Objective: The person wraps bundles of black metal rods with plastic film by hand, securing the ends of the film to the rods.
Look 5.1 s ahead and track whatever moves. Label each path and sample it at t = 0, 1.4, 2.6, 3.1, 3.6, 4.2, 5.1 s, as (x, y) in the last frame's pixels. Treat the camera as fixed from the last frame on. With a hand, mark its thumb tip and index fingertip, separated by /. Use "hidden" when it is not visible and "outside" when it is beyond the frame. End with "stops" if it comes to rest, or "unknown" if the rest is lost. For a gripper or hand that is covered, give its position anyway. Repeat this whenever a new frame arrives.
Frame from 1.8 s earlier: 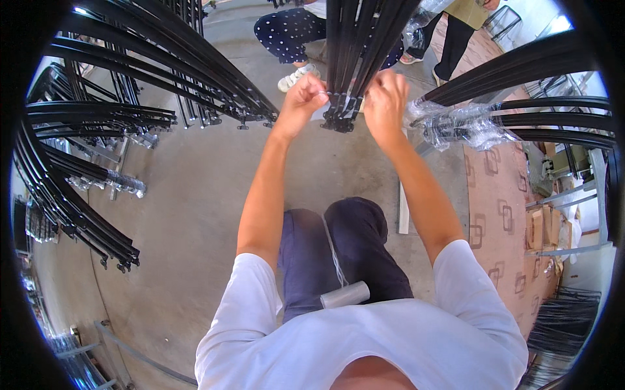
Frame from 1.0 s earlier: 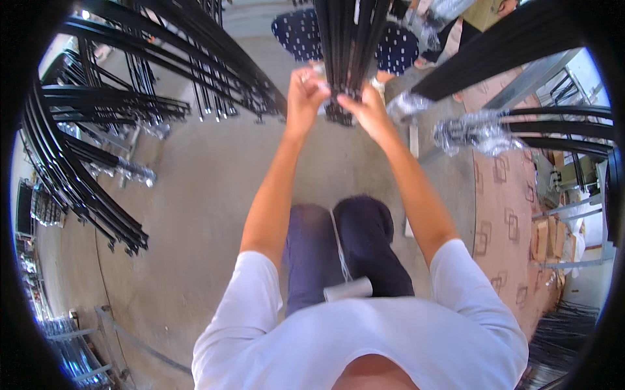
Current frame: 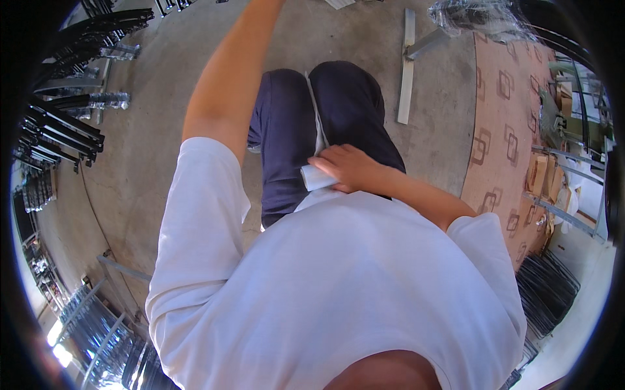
roll of clear plastic film: (320, 175) outside outside outside outside outside outside
right hand: (333, 182)/(316, 163) outside outside outside outside outside outside

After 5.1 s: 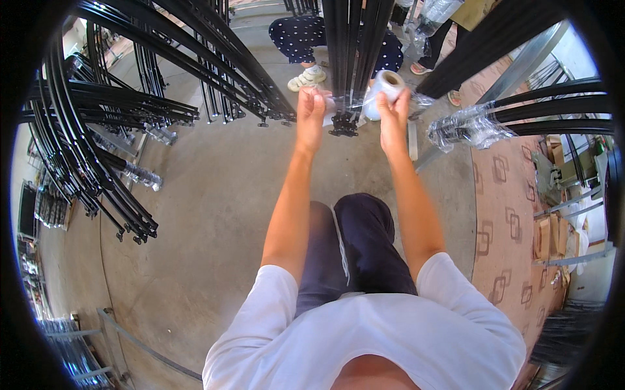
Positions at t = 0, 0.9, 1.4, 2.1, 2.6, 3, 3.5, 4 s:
roll of clear plastic film: (384, 94) (343, 80) (369, 80) (371, 85) (382, 138) (402, 138) (404, 139) (421, 110)
bundle of black metal rods: (353, 57) (377, 39) (474, 27) (490, 42) (497, 31) (485, 14) (439, 39) (386, 47)
left hand: (322, 93)/(322, 95) (356, 98)/(354, 73) (379, 95)/(387, 77) (371, 106)/(385, 84) (372, 156)/(384, 122) (396, 152)/(395, 120) (380, 135)/(381, 111) (392, 113)/(396, 99)
right hand: (375, 91)/(387, 77) (371, 89)/(374, 75) (384, 109)/(383, 101) (390, 105)/(390, 102) (385, 105)/(379, 93) (374, 94)/(371, 79) (398, 130)/(414, 119) (406, 115)/(421, 95)

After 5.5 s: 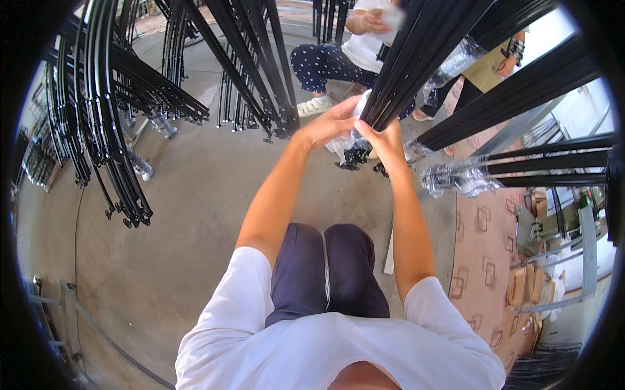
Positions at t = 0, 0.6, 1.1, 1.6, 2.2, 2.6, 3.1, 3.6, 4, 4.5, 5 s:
roll of clear plastic film: (361, 107) (358, 94) (340, 157) (387, 173) (395, 152) (368, 143) (331, 131) (330, 125) (329, 127) (336, 118) (327, 158)
bundle of black metal rods: (410, 66) (425, 49) (443, 67) (457, 85) (379, 86) (374, 82) (379, 101) (381, 94) (394, 93) (409, 84) (408, 86)
left hand: (365, 123)/(372, 99) (347, 78)/(367, 85) (333, 159)/(346, 140) (372, 153)/(374, 144) (370, 146)/(375, 134) (347, 138)/(353, 124) (344, 146)/(340, 116) (340, 137)/(344, 118) (345, 149)/(343, 120) (332, 127)/(347, 112) (332, 175)/(332, 145)
right hand: (359, 120)/(374, 102) (351, 112)/(364, 100) (357, 121)/(364, 115) (389, 179)/(397, 153) (382, 148)/(397, 142) (352, 131)/(355, 111) (356, 117)/(343, 115) (348, 134)/(354, 121) (346, 136)/(352, 126) (344, 132)/(352, 121) (346, 131)/(357, 122)

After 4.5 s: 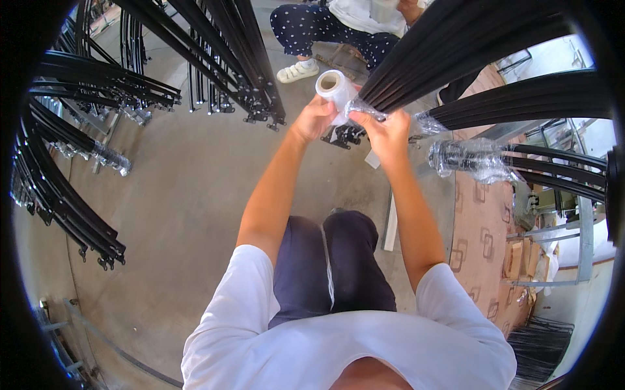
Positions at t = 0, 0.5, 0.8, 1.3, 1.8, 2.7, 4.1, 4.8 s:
roll of clear plastic film: (336, 93) (327, 144) (359, 163) (376, 158) (388, 159) (392, 137) hidden (310, 80)
bundle of black metal rods: (435, 57) (431, 58) (425, 71) (387, 61) (373, 44) outside (362, 66) (401, 71)
left hand: (333, 106)/(349, 84) (334, 165)/(331, 127) (353, 178)/(355, 145) (355, 161)/(352, 138) (380, 116)/(379, 96) (370, 110)/(366, 86) (357, 118)/(366, 95) (344, 104)/(382, 85)
right hand: (350, 112)/(359, 98) (351, 111)/(363, 98) (359, 122)/(365, 105) (370, 163)/(379, 137) (379, 160)/(390, 140) (377, 142)/(395, 124) (339, 85)/(341, 71) (355, 90)/(345, 81)

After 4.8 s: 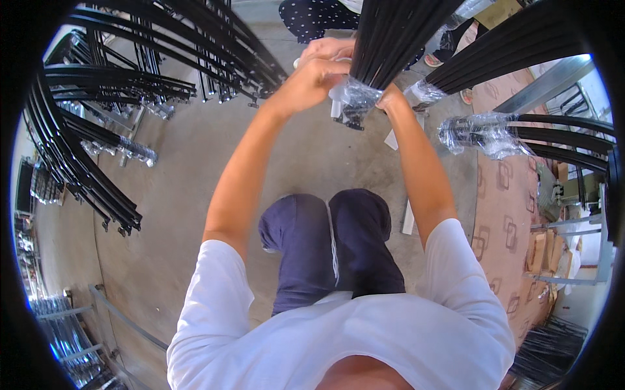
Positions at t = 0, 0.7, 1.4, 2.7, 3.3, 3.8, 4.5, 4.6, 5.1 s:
roll of clear plastic film: (301, 63) (353, 83) (350, 144) (347, 99) (306, 97) (305, 137) (305, 162) (303, 165) (298, 233)
bundle of black metal rods: (386, 44) (465, 28) (465, 42) (465, 42) (415, 17) (401, 21) (400, 36) (400, 39) (375, 31)
left hand: (332, 81)/(362, 58) (356, 104)/(362, 71) (347, 159)/(343, 128) (345, 117)/(337, 113) (321, 115)/(300, 89) (319, 157)/(313, 121) (312, 184)/(316, 149) (307, 190)/(315, 153) (289, 256)/(313, 222)
right hand: (343, 68)/(336, 60) (373, 106)/(369, 88) (348, 158)/(367, 125) (360, 109)/(364, 91) (336, 141)/(337, 110) (326, 146)/(326, 116) (326, 153)/(326, 130) (325, 154)/(323, 133) (328, 141)/(323, 113)

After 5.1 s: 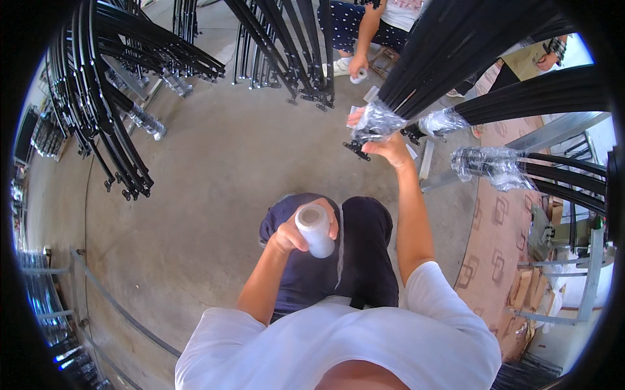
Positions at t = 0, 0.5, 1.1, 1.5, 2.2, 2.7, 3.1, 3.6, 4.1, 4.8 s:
roll of clear plastic film: (314, 229) (337, 241) (321, 165) (344, 211) (321, 215) (314, 208) (242, 210) (279, 286) (309, 230) (298, 256)
bundle of black metal rods: (435, 57) (413, 45) outside (514, 99) stops
left hand: (302, 250)/(331, 220) (324, 260)/(349, 233) (319, 191)/(327, 126) (330, 221)/(354, 189) (307, 219)/(328, 191) (293, 188)/(328, 188) (202, 200)/(248, 180) (273, 279)/(300, 245) (321, 238)/(326, 218) (298, 254)/(315, 217)
right hand: (359, 146)/(358, 119) (357, 135)/(366, 124) (368, 117)/(383, 100) (389, 163)/(380, 157) (355, 214)/(350, 212) (344, 245)/(342, 233) (347, 165)/(339, 162) (391, 241)/(387, 246) (328, 257)/(328, 261) (315, 270)/(332, 249)

